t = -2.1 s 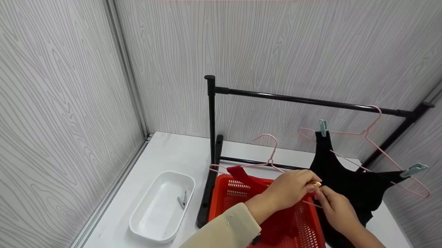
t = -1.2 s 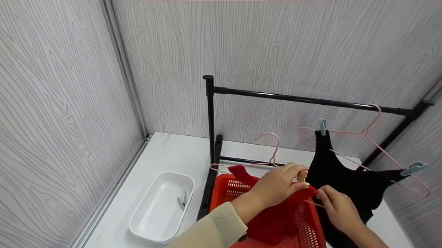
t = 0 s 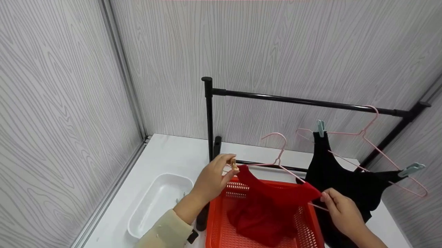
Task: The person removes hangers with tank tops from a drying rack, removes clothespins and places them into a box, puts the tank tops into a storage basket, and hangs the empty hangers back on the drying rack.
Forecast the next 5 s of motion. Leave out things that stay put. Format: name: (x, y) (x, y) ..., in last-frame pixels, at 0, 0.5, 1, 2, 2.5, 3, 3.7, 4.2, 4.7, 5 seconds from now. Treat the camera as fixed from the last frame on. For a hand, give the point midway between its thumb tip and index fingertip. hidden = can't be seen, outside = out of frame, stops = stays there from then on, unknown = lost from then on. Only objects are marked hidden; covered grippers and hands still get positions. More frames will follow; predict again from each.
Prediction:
yellow clothespin: (233, 165) (198, 165) (182, 180) (181, 202) (177, 203) (179, 205) (169, 215) stops
left hand: (234, 160) (200, 161) (184, 174) (175, 198) (171, 202) (170, 203) (171, 203) (175, 195) (186, 181) (198, 173)

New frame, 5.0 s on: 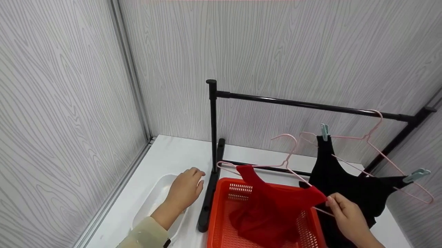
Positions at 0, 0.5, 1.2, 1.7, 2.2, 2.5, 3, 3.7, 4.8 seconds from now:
left hand: (201, 174) (220, 160) (240, 164) (239, 168) (239, 170) (239, 170) (242, 170) (239, 168) (234, 167)
right hand: (324, 197) (323, 197) (321, 197) (320, 198) (320, 193) (324, 184) (310, 173) (319, 181) (319, 188)

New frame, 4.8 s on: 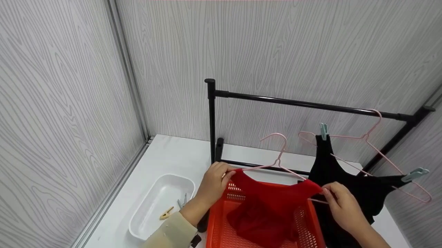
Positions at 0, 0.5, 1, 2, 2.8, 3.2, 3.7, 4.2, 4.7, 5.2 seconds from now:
left hand: (233, 167) (216, 162) (210, 163) (215, 179) (238, 205) (239, 206) (234, 181) (229, 166) (232, 166) (234, 170)

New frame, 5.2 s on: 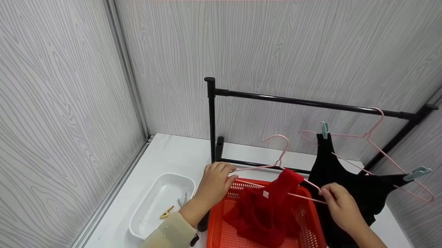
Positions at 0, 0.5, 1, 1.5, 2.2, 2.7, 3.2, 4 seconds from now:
red tank top: (267, 211) (267, 210) (266, 210) (266, 210) (268, 211) (269, 212) (274, 215) (274, 217)
pink wire hanger: (277, 169) (276, 168) (275, 166) (275, 167) (274, 168) (270, 165) (268, 164) (263, 158)
left hand: (234, 169) (230, 171) (230, 171) (230, 172) (229, 172) (225, 171) (224, 170) (220, 166)
right hand: (318, 188) (317, 188) (317, 181) (298, 173) (297, 173) (315, 171) (335, 172) (332, 180)

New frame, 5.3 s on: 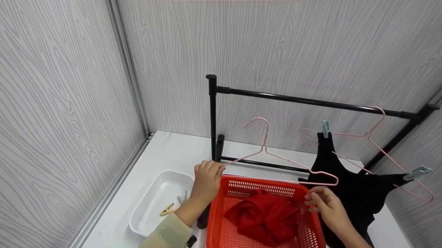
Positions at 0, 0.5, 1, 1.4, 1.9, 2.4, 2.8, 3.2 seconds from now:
pink wire hanger: (264, 156) (265, 158) (268, 161) (269, 163) (270, 164) (276, 161) stops
left hand: (222, 165) (222, 166) (224, 168) (225, 168) (226, 169) (227, 162) (228, 131) (231, 110)
right hand: (307, 188) (331, 180) (324, 178) (317, 179) (318, 182) (324, 181) stops

